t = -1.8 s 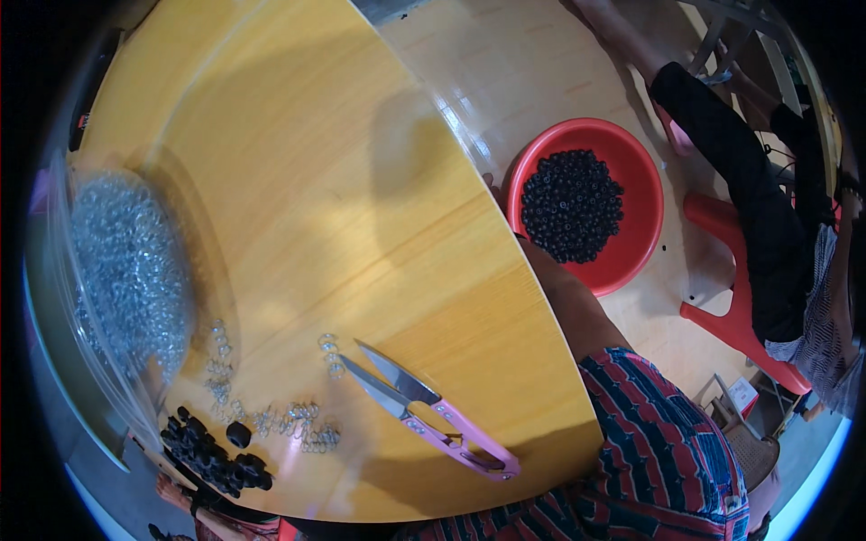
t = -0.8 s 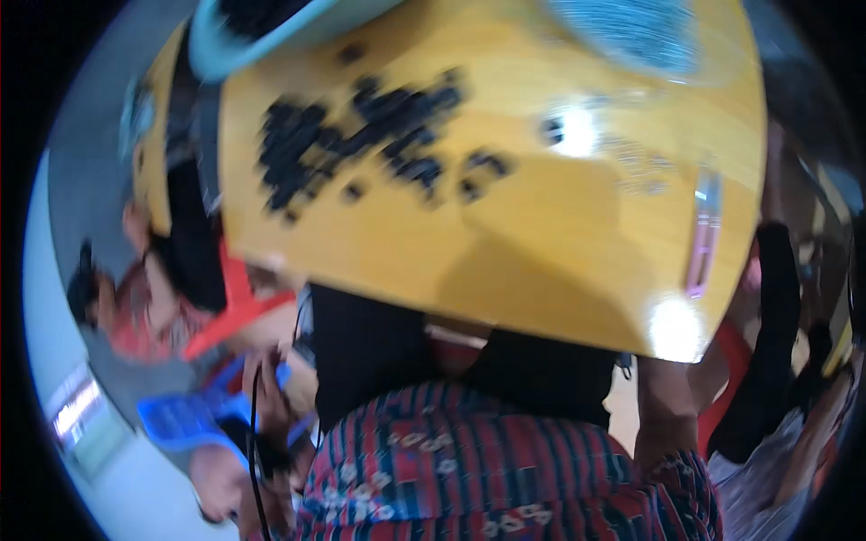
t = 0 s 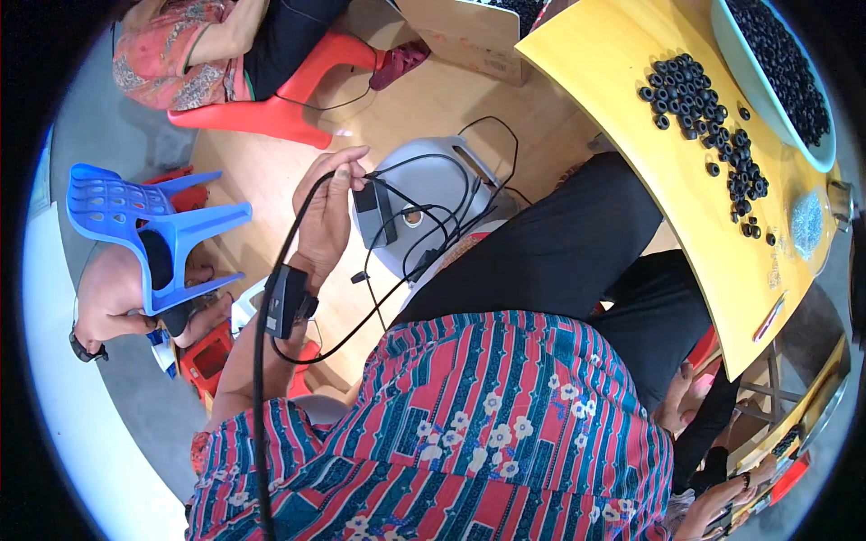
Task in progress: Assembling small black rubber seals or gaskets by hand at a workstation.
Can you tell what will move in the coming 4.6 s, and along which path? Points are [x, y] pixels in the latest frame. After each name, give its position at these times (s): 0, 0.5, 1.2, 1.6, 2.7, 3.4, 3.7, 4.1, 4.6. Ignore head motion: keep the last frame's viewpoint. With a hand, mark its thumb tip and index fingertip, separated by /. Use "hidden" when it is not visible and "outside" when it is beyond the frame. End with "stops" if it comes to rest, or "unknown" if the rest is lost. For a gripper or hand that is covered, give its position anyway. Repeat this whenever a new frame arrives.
black cable: [341, 173] [323, 178] [353, 204] [341, 201] [354, 175] [340, 201] hidden hidden hidden
left hand: [342, 169]/[361, 155] [330, 173]/[347, 156] [364, 196]/[391, 205] [348, 207]/[372, 215] [353, 173]/[354, 153] [417, 109]/[436, 93] [596, 170]/[616, 173] [629, 225]/[652, 223] [634, 214]/[648, 208]
right hand: [669, 358]/[668, 354] [683, 347]/[682, 348] [679, 352]/[679, 355] [678, 356]/[677, 358] [685, 368]/[684, 371] [682, 376]/[682, 377] [695, 333]/[698, 326] [678, 240]/[690, 238] [661, 238]/[679, 234]

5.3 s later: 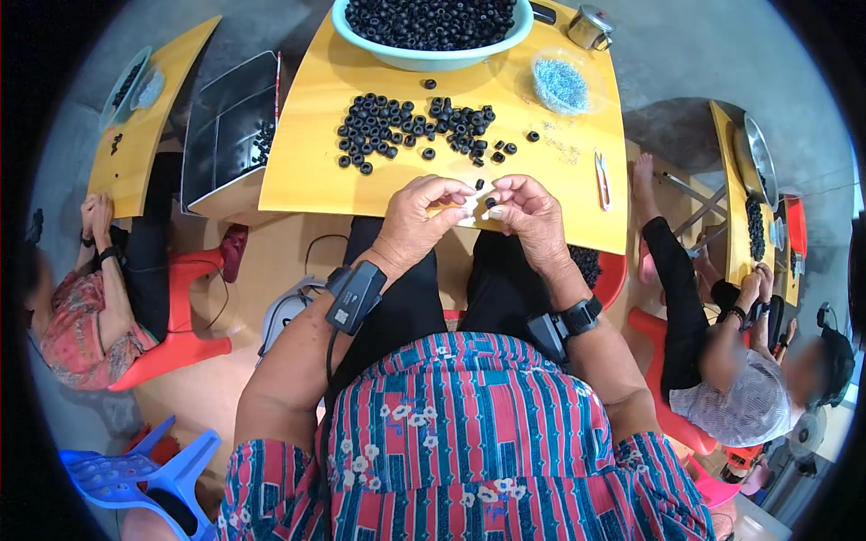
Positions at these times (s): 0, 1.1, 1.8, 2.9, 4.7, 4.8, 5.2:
black rubber ring: [490, 203] [463, 201] [468, 198] [470, 199] [463, 188] stops
right hand: [494, 211]/[496, 185] [570, 170]/[573, 165] [532, 186]/[533, 177] [486, 204]/[485, 196] [491, 193]/[492, 181] stops

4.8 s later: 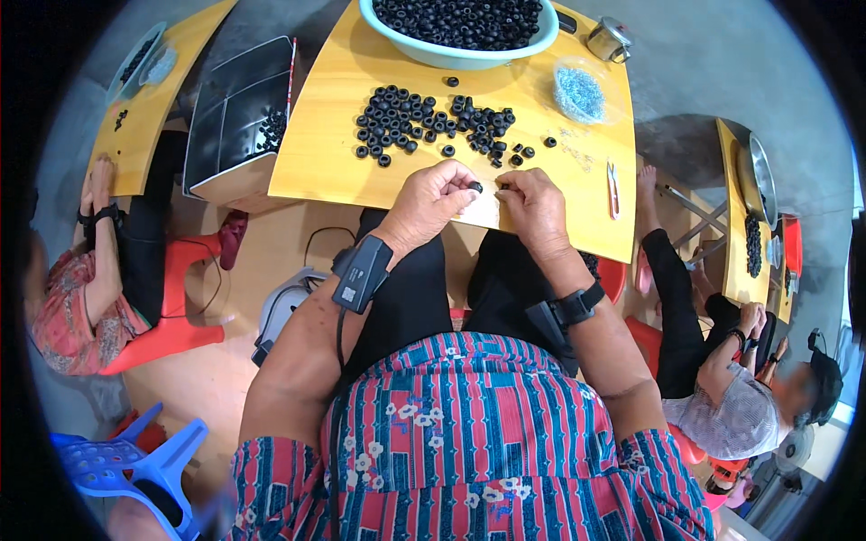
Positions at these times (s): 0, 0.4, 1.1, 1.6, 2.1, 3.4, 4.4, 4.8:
small black cylindrical insert: [505, 187] [499, 187] [489, 188] [488, 190] [487, 191] hidden hidden hidden
right hand: [503, 194]/[504, 184] [504, 191]/[505, 185] [499, 185]/[491, 178] [495, 188]/[490, 182] [496, 189]/[491, 184] [496, 189]/[487, 180] [491, 186]/[475, 196] [486, 199]/[477, 199]

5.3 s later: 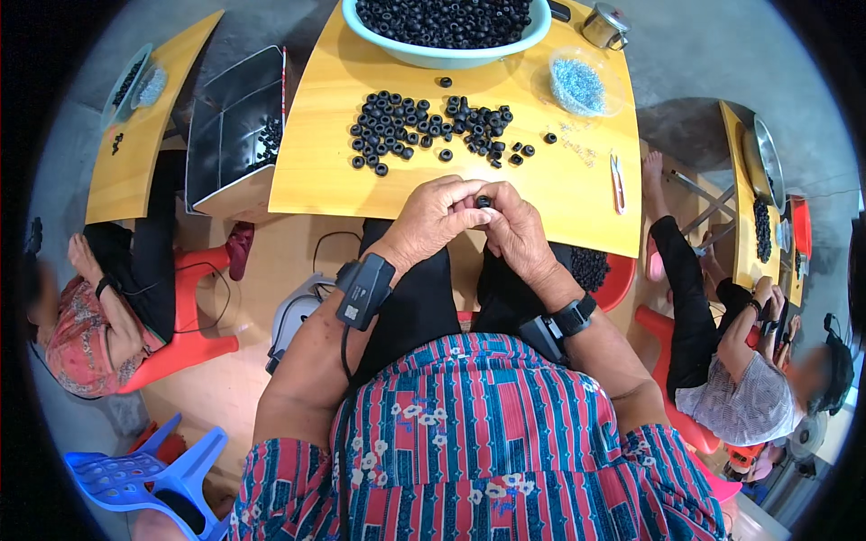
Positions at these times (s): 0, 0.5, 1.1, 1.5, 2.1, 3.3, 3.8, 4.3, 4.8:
pink-handled thread snips: [617, 183] [617, 183] [617, 183] [617, 183] [617, 183] [606, 176] [600, 187] [518, 255] [512, 248]
black rubber ring: [483, 203] [482, 207] [480, 196] [561, 207] [573, 247] [478, 224] [465, 237] [477, 248] [478, 245]
left hand: [487, 217]/[487, 191] [488, 222]/[487, 196] [483, 206]/[485, 190] [466, 202]/[470, 169] [459, 205]/[470, 174] [470, 230]/[484, 223] [454, 242]/[465, 233] [471, 256]/[474, 245] [471, 251]/[476, 246]
right hand: [487, 213]/[483, 201] [487, 213]/[482, 208] [485, 200]/[479, 196] [560, 217]/[558, 207] [566, 253]/[573, 239] [596, 191]/[609, 179] [598, 189]/[603, 194] [516, 252]/[503, 225] [497, 236]/[480, 223]

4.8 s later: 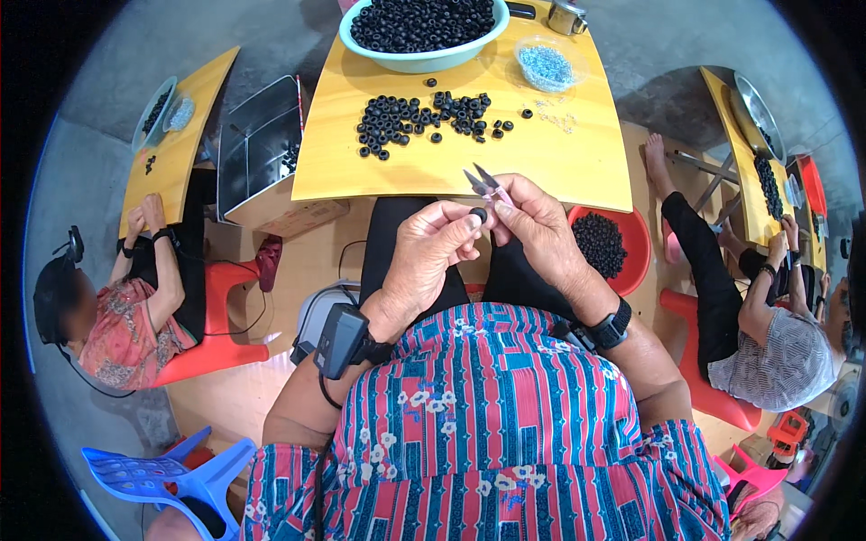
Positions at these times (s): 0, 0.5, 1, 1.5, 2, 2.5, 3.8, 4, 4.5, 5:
pink-handled thread snips: [494, 191] [505, 204] [496, 206] [481, 211] [487, 209] [488, 210] [479, 221] [480, 223] [481, 222] [492, 220]
black rubber ring: [478, 215] [480, 217] [470, 216] [451, 206] [453, 204] [454, 205] [453, 211] [455, 214] [456, 218] [459, 211]
left hand: [471, 220]/[476, 217] [461, 218]/[474, 213] [454, 209]/[479, 210] [435, 207]/[452, 200] [440, 210]/[454, 197] [451, 214]/[454, 195] [438, 208]/[448, 204] [440, 211]/[450, 207] [447, 219]/[457, 210] [458, 222]/[461, 202]
right hand: [493, 202]/[477, 193] [481, 231]/[477, 206] [473, 226]/[466, 205] [486, 225]/[495, 226] [492, 222]/[498, 228] [492, 223]/[500, 231] [512, 238]/[501, 215] [512, 243]/[502, 215] [512, 243]/[503, 223] [499, 230]/[495, 239]

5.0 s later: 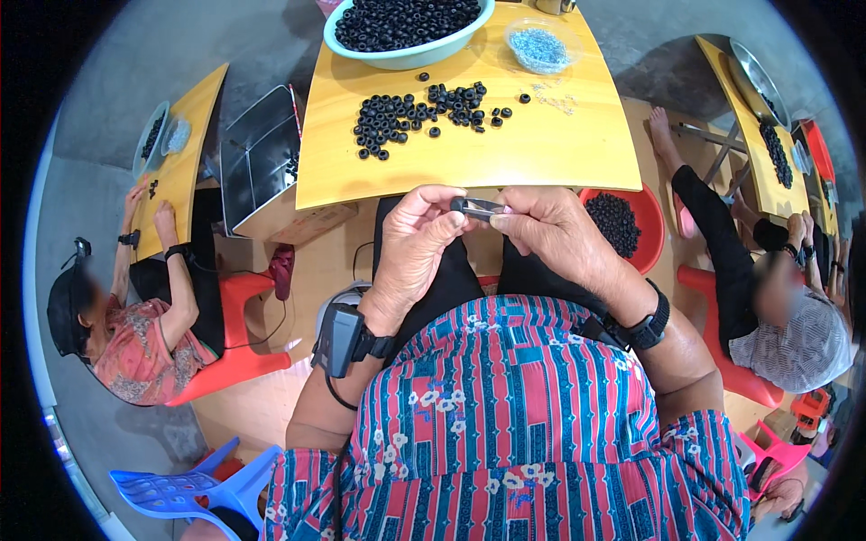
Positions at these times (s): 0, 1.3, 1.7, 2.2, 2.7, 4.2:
right hand: [501, 220]/[498, 229] [494, 223]/[479, 239] [497, 222]/[494, 239] [500, 219]/[486, 233] [502, 210]/[494, 229] [499, 206]/[494, 228]

